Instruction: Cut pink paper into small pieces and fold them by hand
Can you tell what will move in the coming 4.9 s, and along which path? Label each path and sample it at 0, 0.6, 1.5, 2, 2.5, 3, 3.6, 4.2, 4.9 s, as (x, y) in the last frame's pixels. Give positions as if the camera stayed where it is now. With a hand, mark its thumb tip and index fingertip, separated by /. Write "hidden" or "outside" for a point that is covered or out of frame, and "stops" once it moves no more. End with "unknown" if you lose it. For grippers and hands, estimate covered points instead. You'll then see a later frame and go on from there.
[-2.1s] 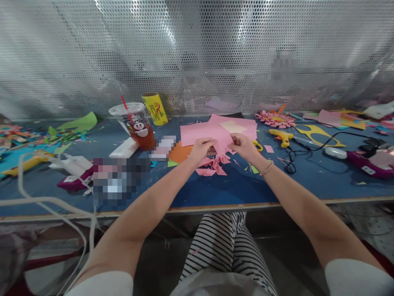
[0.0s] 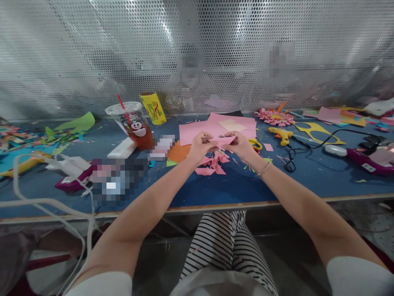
left hand: (218, 144)/(212, 139) (220, 142)/(216, 142) (221, 142)/(217, 142) (219, 142)/(215, 142) (216, 139)/(214, 137) (212, 135)/(210, 134) (210, 135)/(210, 134) (210, 135)/(211, 134) (223, 148)/(222, 151)
right hand: (223, 147)/(225, 136) (222, 149)/(224, 138) (226, 140)/(226, 139) (227, 139)/(226, 142) (230, 139)/(226, 136) (228, 139)/(224, 135) (227, 139)/(224, 135) (228, 137)/(225, 134) (230, 137)/(226, 137)

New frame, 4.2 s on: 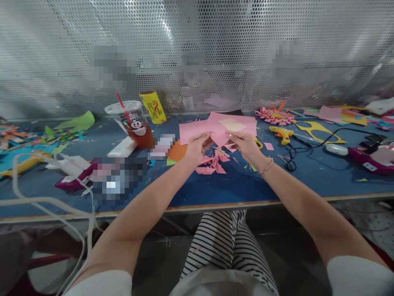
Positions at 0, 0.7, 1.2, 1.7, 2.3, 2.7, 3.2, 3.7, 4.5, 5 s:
small pink paper square: (220, 139) (226, 144) (227, 142) (228, 143) (226, 144) (227, 143) (228, 145) (230, 147) (222, 142) (225, 139)
left hand: (210, 134)/(211, 133) (224, 147)/(222, 150) (223, 146)/(221, 150) (225, 149)/(224, 152) (225, 149)/(224, 150) (226, 148)/(223, 151) (226, 147)/(221, 152) (228, 150)/(224, 156) (220, 139)/(213, 148) (224, 147)/(225, 142)
right hand: (229, 136)/(225, 133) (230, 136)/(227, 136) (226, 140)/(225, 140) (224, 146)/(225, 145) (225, 144)/(226, 142) (224, 142)/(226, 144) (244, 126)/(243, 127) (243, 125)/(244, 129) (225, 144)/(227, 144) (224, 145)/(228, 146)

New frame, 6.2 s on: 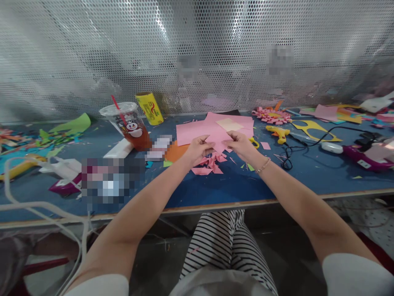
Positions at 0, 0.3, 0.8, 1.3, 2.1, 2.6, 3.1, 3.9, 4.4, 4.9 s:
left hand: (216, 146)/(212, 141) (212, 143)/(212, 138) (211, 140)/(213, 140) (218, 144)/(213, 138) (218, 142)/(214, 141) (218, 143)/(214, 141) (219, 144)/(215, 142) (220, 145)/(218, 145) (217, 142)/(215, 143) (210, 135)/(211, 140)
right hand: (223, 143)/(223, 136) (224, 141)/(222, 136) (225, 142)/(223, 141) (220, 145)/(222, 134) (222, 140)/(223, 134) (226, 136)/(225, 136) (227, 135)/(228, 138) (222, 141)/(222, 144) (226, 137)/(228, 139) (231, 133)/(235, 135)

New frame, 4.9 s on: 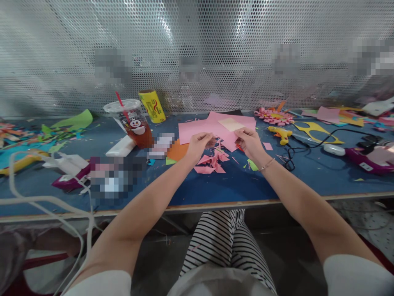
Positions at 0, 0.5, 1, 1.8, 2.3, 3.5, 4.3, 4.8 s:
left hand: (214, 134)/(214, 139) (219, 140)/(217, 143) (225, 146)/(222, 150) (220, 142)/(215, 147) (220, 143)/(216, 146) (222, 144)/(219, 135) unknown
right hand: (235, 132)/(238, 135) (230, 135)/(231, 137) (225, 141)/(227, 143) (222, 145)/(225, 148) (222, 144)/(226, 148) (226, 141)/(229, 131) stops

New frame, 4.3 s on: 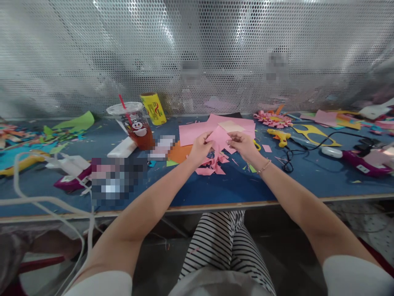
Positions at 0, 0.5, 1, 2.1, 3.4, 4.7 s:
right hand: (227, 143)/(227, 135) (228, 142)/(228, 134) (230, 139)/(230, 133) (231, 143)/(226, 138) (224, 148)/(227, 137) (224, 150)/(224, 144)

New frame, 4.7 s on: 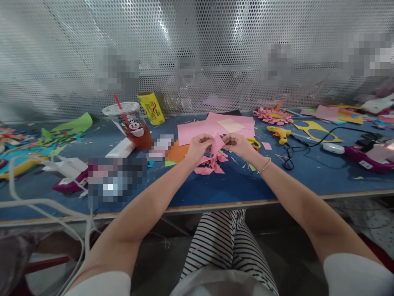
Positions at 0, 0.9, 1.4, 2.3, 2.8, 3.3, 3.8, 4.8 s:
scissors with yellow and red handles: (253, 144) (253, 144) (253, 144) (253, 144) (253, 144) (253, 144) (253, 144) (243, 130)
left hand: (216, 141)/(214, 140) (217, 142)/(216, 142) (216, 141)/(214, 139) (217, 143)/(214, 138) (215, 142)/(214, 144) (221, 149)/(220, 150) (215, 139)/(211, 142) unknown
right hand: (222, 149)/(223, 143) (217, 152)/(223, 152) (221, 146)/(225, 144) (224, 144)/(224, 137) (228, 139)/(225, 140) (222, 145)/(221, 145) (246, 137)/(248, 137) (231, 139)/(238, 138)

